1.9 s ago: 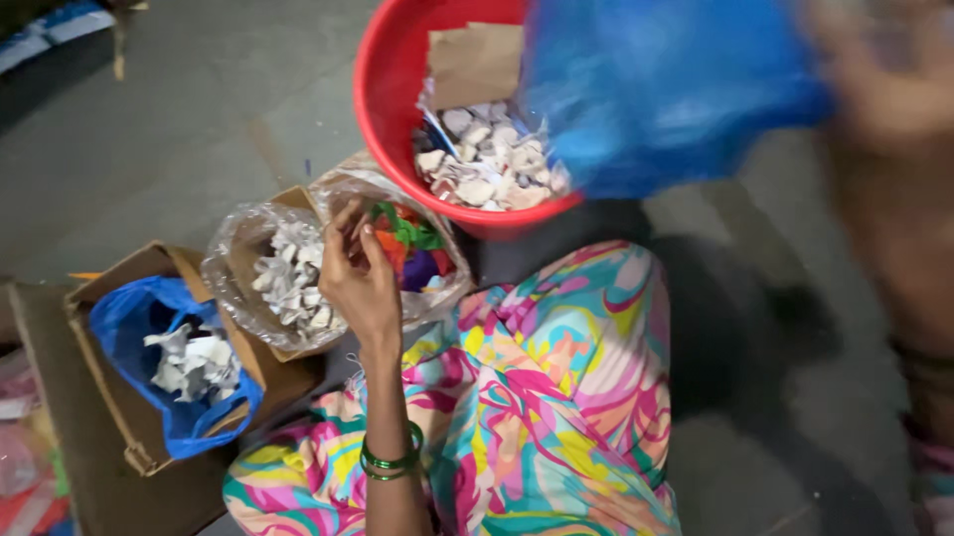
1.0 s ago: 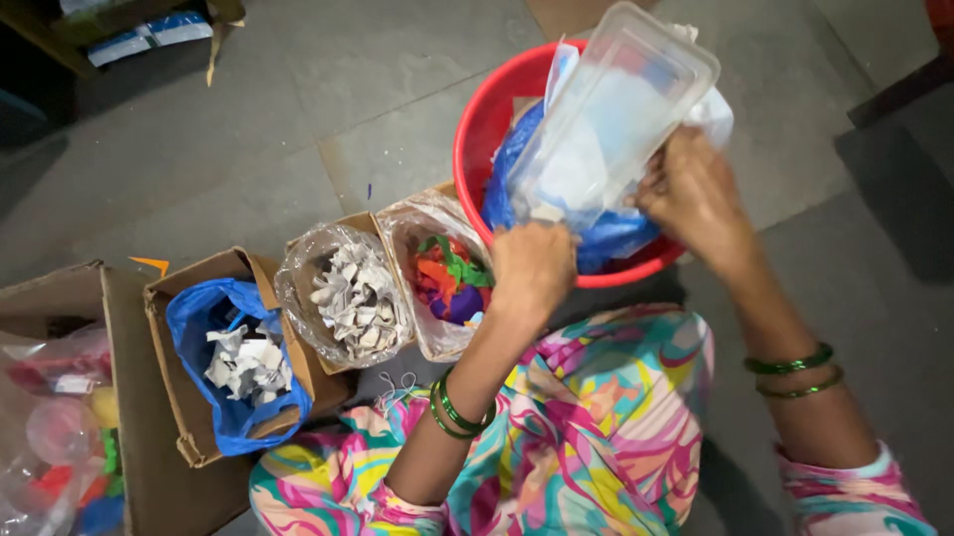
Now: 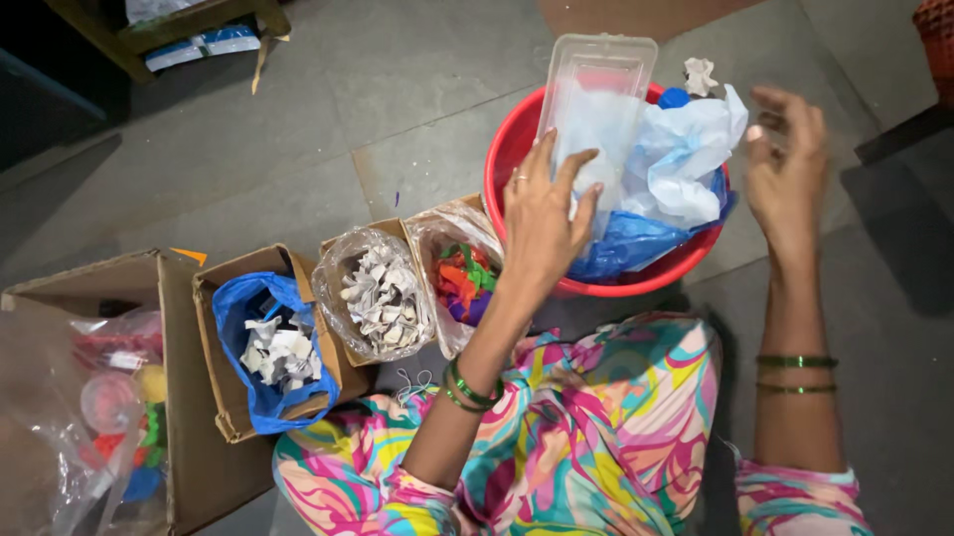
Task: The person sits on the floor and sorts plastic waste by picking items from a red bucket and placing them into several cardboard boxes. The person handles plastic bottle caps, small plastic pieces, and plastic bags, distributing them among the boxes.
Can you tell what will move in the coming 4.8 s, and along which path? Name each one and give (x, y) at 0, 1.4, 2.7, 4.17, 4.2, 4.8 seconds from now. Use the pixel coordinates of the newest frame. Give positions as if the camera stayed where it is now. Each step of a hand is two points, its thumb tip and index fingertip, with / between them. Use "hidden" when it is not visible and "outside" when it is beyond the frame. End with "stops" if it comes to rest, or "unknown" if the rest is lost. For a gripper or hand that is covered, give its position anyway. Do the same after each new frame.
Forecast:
clear rectangular plastic container: (593, 127) (581, 123) hidden outside outside outside
left hand: (597, 187)/(587, 150) (507, 196)/(495, 165) outside/(73, 530) outside outside (407, 361)/(417, 321)
right hand: (749, 132)/(754, 99) (631, 131)/(643, 117) unknown

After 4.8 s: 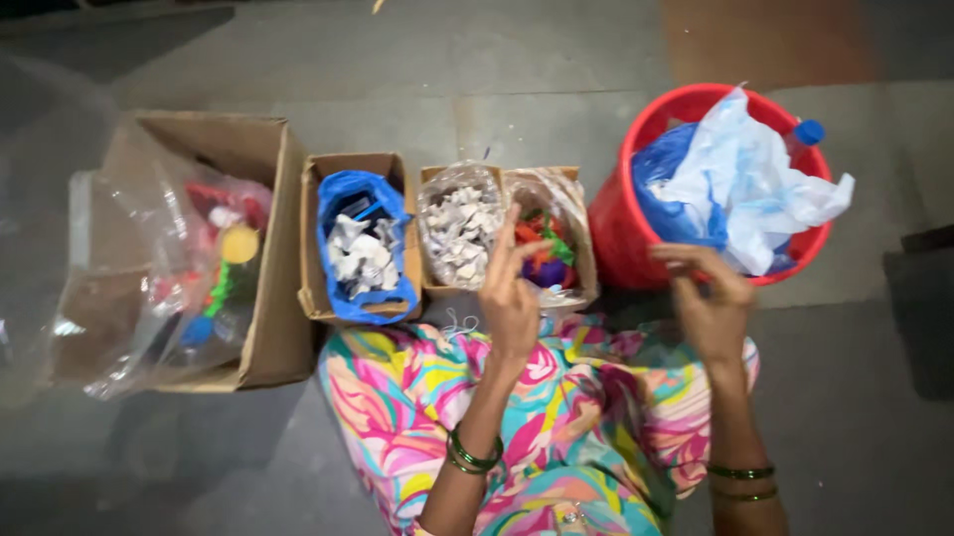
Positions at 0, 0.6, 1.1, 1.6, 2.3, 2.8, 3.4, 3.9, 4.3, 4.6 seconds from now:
blue plastic bag: (668, 186) (677, 213) (696, 201) stops
white and pale blue plastic bag: (748, 182) (786, 167) (907, 149) (559, 306) (554, 362) (512, 367) (489, 375) (436, 252) (366, 208) (365, 213)
left hand: (516, 277)/(543, 242) (702, 278)/(670, 273) (700, 271)/(677, 216) (550, 306)/(539, 282) (590, 374)/(539, 323) (492, 343)/(501, 330) (430, 344)/(460, 313) (359, 258)/(356, 236) (333, 247)/(326, 199) (326, 249)/(330, 209)
right hand: (679, 270)/(665, 252) (828, 203)/(883, 180) (949, 229)/outside (604, 347)/(629, 301) (580, 323)/(570, 339) (498, 389)/(510, 334) (471, 379)/(477, 358) (427, 234)/(438, 230) (369, 246)/(355, 223) (380, 231)/(372, 214)

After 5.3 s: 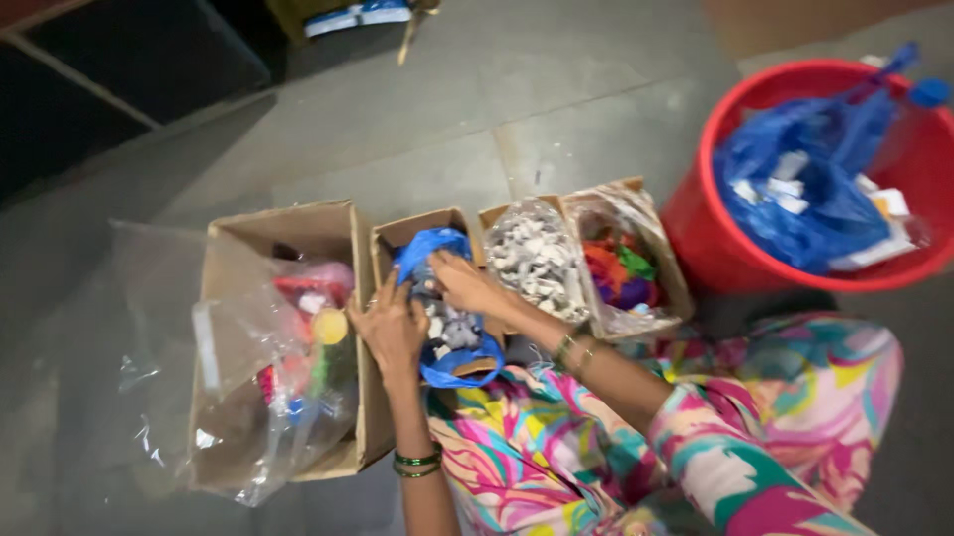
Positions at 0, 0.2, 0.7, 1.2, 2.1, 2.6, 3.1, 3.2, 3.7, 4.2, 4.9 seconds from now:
blue plastic bag: (797, 176) (797, 176) (797, 176) (797, 176) (784, 183) (766, 175) (789, 181) stops
torn white paper piece: hidden hidden hidden (812, 194) (921, 147) (854, 265) (854, 265) (854, 265) hidden hidden hidden
small bluish-white paper ball: hidden hidden hidden hidden hidden (791, 199) (883, 148) (900, 150) (724, 251) (516, 304) (538, 303)
left hand: (414, 301)/(408, 282) (411, 302)/(407, 285) (572, 279)/(582, 253) (824, 282)/(801, 246) (830, 283)/(788, 271) (825, 285)/(783, 272) (827, 284)/(792, 266) (829, 281)/(800, 246) (736, 242)/(725, 223) (520, 294)/(520, 285) (566, 272)/(546, 245)
right hand: (436, 283)/(429, 260) (537, 303)/(526, 288) (861, 182)/(852, 160) (911, 172)/(908, 158) outside (787, 197)/(781, 173) (853, 161)/(862, 139) (872, 164)/(870, 141) (795, 245)/(820, 193) (806, 220)/(818, 195) (712, 177)/(711, 163)

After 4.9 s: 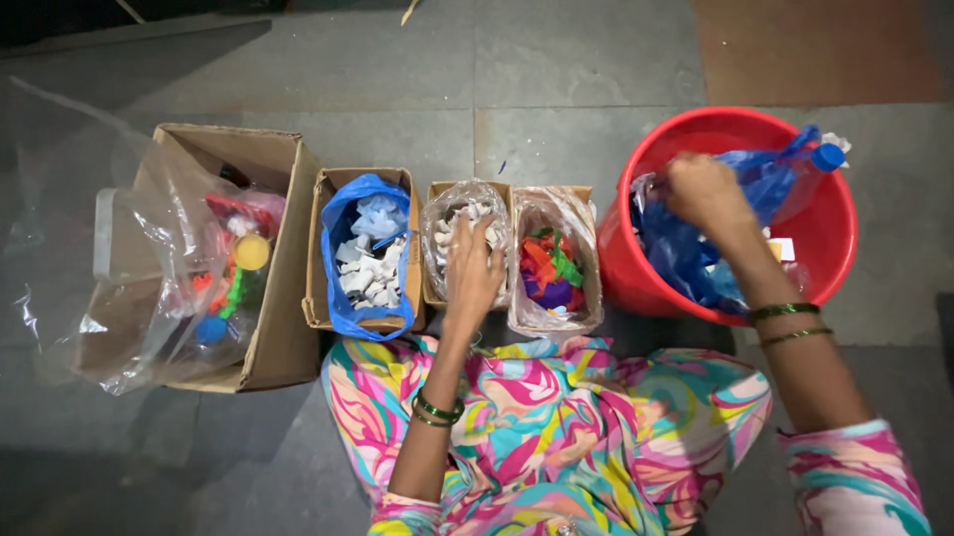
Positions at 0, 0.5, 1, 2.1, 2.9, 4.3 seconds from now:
blue plastic bag: (723, 216) (741, 215) (868, 156) (777, 247) (590, 277) (360, 209)
left hand: (504, 247)/(492, 216) (699, 195)/(673, 163) (865, 124)/(845, 81) (731, 257)/(770, 221) (574, 287)/(577, 270) (393, 217)/(387, 220)
right hand: (663, 194)/(666, 180) (800, 211)/(798, 210) (870, 193)/(888, 169) (783, 241)/(766, 197) (606, 310)/(606, 308) (655, 356)/(651, 330)

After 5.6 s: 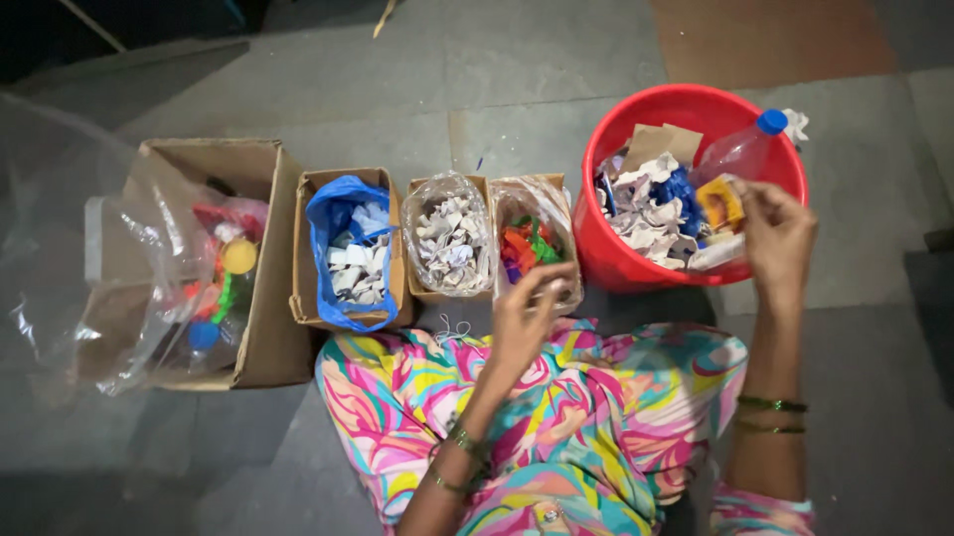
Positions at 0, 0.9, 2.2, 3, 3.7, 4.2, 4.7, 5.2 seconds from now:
small orange and white carton: (720, 203) (509, 335) hidden hidden hidden hidden hidden hidden
white cardboard scrap: (713, 202) (713, 202) (713, 202) (739, 183) (569, 227) (437, 293) hidden hidden
left hand: (555, 288)/(563, 268) (499, 346)/(500, 319) (386, 267)/(350, 243) (377, 265)/(375, 253) (438, 269)/(444, 251) (416, 274)/(436, 267) (354, 260)/(349, 244) (380, 278)/(380, 265)
right hand: (735, 190)/(728, 186) (518, 344)/(517, 336) (714, 226)/(707, 211) (747, 188)/(751, 193) (580, 212)/(578, 204) (530, 296)/(527, 282) (764, 259)/(768, 254) (719, 250)/(768, 241)

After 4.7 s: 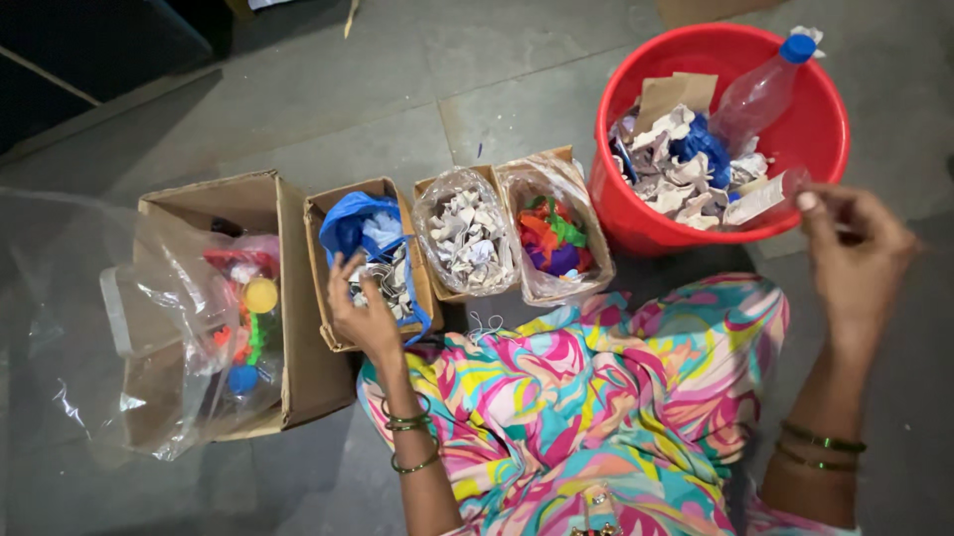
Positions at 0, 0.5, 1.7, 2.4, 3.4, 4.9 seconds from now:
small clear bottle with white label: (762, 198) (749, 197) (547, 303) (93, 353) (217, 310) (217, 310)
left hand: (365, 277)/(358, 261) (395, 289)/(393, 276) (535, 311)/(529, 279) (45, 388)/(4, 393) (414, 281)/(399, 263) (402, 295)/(404, 275)
right hand: (801, 209)/(804, 203) (746, 202)/(799, 184) (592, 325)/(577, 306) (737, 183)/(720, 172) (770, 146)/(771, 139) (711, 173)/(722, 160)

